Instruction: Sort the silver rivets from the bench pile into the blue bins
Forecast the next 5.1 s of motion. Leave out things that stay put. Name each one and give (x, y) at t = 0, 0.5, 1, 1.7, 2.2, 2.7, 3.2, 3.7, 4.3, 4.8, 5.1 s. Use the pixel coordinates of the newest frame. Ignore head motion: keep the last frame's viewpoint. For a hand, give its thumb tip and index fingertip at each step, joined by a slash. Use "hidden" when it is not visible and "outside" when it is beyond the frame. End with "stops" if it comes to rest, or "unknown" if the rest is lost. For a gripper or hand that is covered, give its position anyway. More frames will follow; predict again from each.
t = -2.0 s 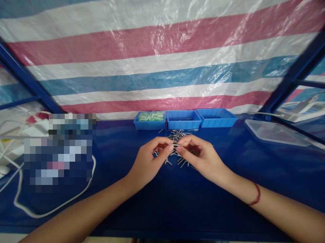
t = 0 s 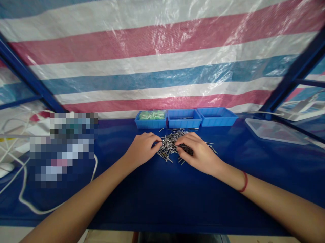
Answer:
silver rivet: hidden hidden (176, 144) (176, 145) (184, 119) hidden hidden hidden hidden hidden hidden
silver rivet: hidden hidden hidden hidden hidden hidden (163, 130) (179, 134) (180, 134) (179, 136) (184, 117)
left hand: (161, 143)/(161, 143) (165, 141)/(168, 142) (174, 147)/(173, 147) (172, 146)/(174, 145) (168, 139)/(170, 132) (160, 132)/(163, 130) (162, 130)/(165, 130) (177, 137)/(179, 132) (178, 136)/(179, 136) (177, 135)/(180, 137) (175, 135)/(179, 132)
right hand: (180, 148)/(175, 147) (178, 149)/(175, 147) (178, 150)/(175, 151) (180, 149)/(178, 145) (190, 122)/(189, 123) (194, 121)/(193, 116) (186, 134)/(183, 132) (181, 139)/(179, 141) (183, 136)/(180, 137) (183, 138)/(179, 138) (188, 116)/(186, 116)

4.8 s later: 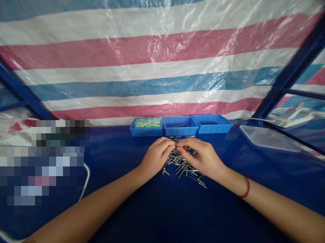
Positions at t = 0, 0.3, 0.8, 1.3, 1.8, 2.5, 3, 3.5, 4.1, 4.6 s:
silver rivet: (176, 146) (180, 126) hidden hidden hidden hidden hidden hidden hidden hidden
silver rivet: hidden hidden hidden hidden hidden hidden hidden (192, 145) (179, 145) (181, 142)
left hand: (173, 146)/(177, 147) (172, 145)/(176, 141) (157, 136)/(155, 127) (157, 137)/(155, 128) (159, 136)/(159, 128) (176, 154)/(182, 152) (177, 154)/(182, 154) (176, 154)/(182, 154) (179, 148)/(178, 147) (175, 145)/(176, 143)
right hand: (180, 149)/(176, 149) (185, 125)/(183, 124) (180, 130)/(174, 129) (207, 129)/(202, 126) (204, 132)/(199, 133) (204, 153)/(200, 155) (199, 152)/(194, 152) (199, 147)/(191, 145) (182, 145)/(179, 146) (183, 146)/(182, 143)

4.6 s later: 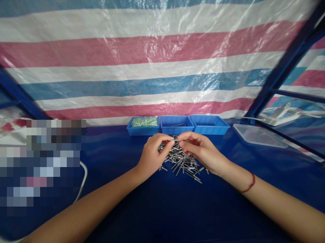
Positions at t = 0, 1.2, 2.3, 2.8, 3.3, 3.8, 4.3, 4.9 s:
silver rivet: hidden hidden hidden hidden hidden hidden (149, 161) (167, 150)
left hand: (171, 142)/(173, 141) (174, 148)/(178, 145) (177, 149)/(175, 147) (173, 144)/(174, 144) (174, 145)/(176, 145) (152, 143)/(160, 143) (144, 158)/(144, 160) (163, 150)/(166, 149)
right hand: (179, 143)/(178, 140) (202, 145)/(197, 145) (178, 142)/(177, 142) (179, 145)/(179, 141) (181, 149)/(173, 150) (184, 122)/(182, 118) (184, 142)/(179, 140) (171, 155)/(171, 152)

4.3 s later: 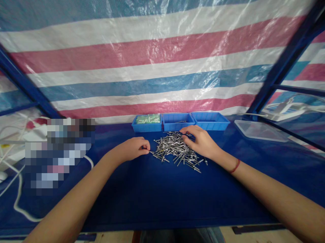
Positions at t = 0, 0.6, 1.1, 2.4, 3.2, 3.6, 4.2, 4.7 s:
silver rivet: (152, 153) (169, 142) (172, 144) hidden hidden hidden hidden hidden
silver rivet: hidden hidden hidden hidden (176, 142) (176, 143) (176, 143) (182, 115)
left hand: (148, 150)/(148, 153) (165, 142)/(167, 142) (169, 147)/(169, 145) (155, 140)/(156, 141) (173, 145)/(174, 145) (175, 146)/(175, 146) (175, 145)/(174, 144) (164, 136)/(165, 130)
right hand: (185, 136)/(180, 134) (172, 147)/(172, 144) (176, 146)/(173, 146) (186, 138)/(184, 141) (178, 144)/(177, 144) (179, 144)/(178, 144) (176, 147)/(173, 148) (184, 120)/(183, 122)

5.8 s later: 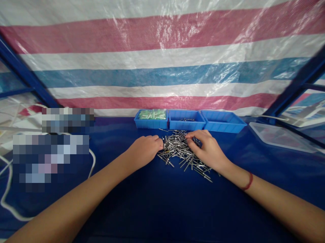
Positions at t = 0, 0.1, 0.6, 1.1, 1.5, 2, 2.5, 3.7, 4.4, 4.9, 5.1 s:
silver rivet: hidden hidden (176, 149) (181, 146) (182, 142) (181, 146) (202, 116) hidden hidden hidden hidden
left hand: (161, 146)/(160, 150) (161, 144)/(159, 147) (175, 144)/(172, 148) (180, 147)/(180, 148) (175, 143)/(178, 143) (175, 144)/(178, 147) (175, 145)/(180, 140) (162, 143)/(160, 147) (182, 148)/(180, 146) (178, 146)/(177, 147) (177, 145)/(176, 146)
right hand: (189, 140)/(185, 140) (189, 140)/(185, 141) (178, 154)/(176, 154) (180, 151)/(177, 151) (185, 146)/(184, 144) (185, 150)/(183, 149) (202, 119)/(203, 119) (189, 141)/(185, 142) (185, 146)/(182, 145) (187, 147)/(186, 147) (186, 147)/(184, 148)

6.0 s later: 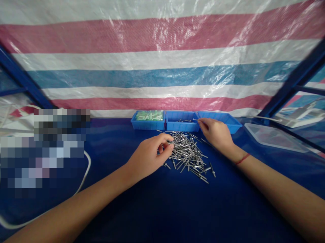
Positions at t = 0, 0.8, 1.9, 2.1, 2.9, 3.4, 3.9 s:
left hand: (171, 146)/(173, 142) (159, 151)/(160, 153) (173, 148)/(175, 150) (172, 147)/(174, 148) (171, 148)/(175, 147) (160, 144)/(165, 142) (158, 147)/(165, 146)
right hand: (200, 122)/(198, 123) (188, 138)/(184, 136) (176, 152)/(174, 155) (177, 149)/(176, 150) (182, 148)/(185, 154) (176, 115)/(178, 117) (188, 137)/(186, 140)

